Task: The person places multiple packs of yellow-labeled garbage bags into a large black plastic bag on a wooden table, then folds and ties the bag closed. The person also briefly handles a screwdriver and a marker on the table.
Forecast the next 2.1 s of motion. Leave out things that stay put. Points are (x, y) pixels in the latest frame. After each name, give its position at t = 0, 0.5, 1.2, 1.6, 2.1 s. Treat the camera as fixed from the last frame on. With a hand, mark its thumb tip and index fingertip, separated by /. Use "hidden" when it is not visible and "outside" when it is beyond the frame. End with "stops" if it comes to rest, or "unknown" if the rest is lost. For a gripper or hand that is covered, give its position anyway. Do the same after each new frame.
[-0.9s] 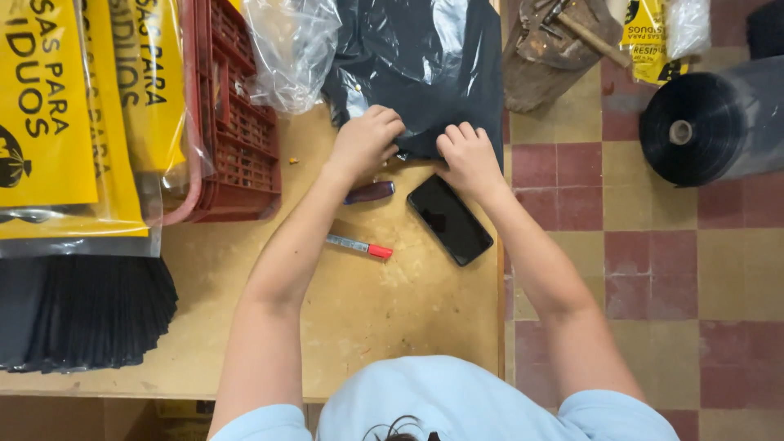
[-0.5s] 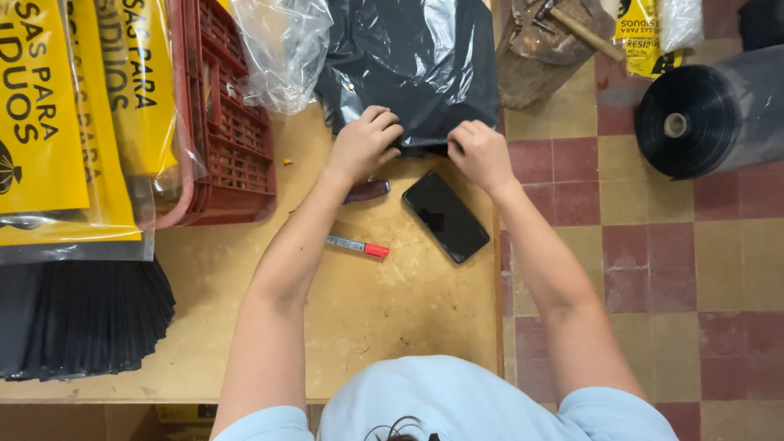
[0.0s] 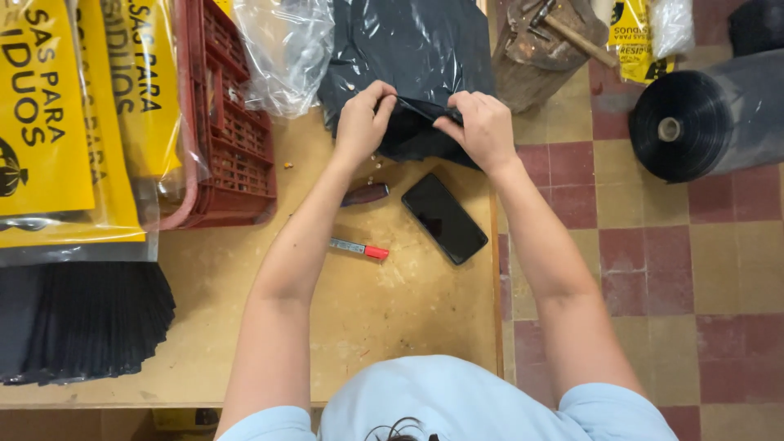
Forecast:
black plastic bag: (408, 67) (380, 98) (196, 344) (178, 427) outside
left hand: (392, 100)/(395, 99) (344, 121)/(342, 97) (251, 326)/(237, 314) (62, 428)/(42, 434) outside
right hand: (436, 116)/(452, 106) (329, 219)/(344, 197) outside outside (288, 334)/(295, 327)

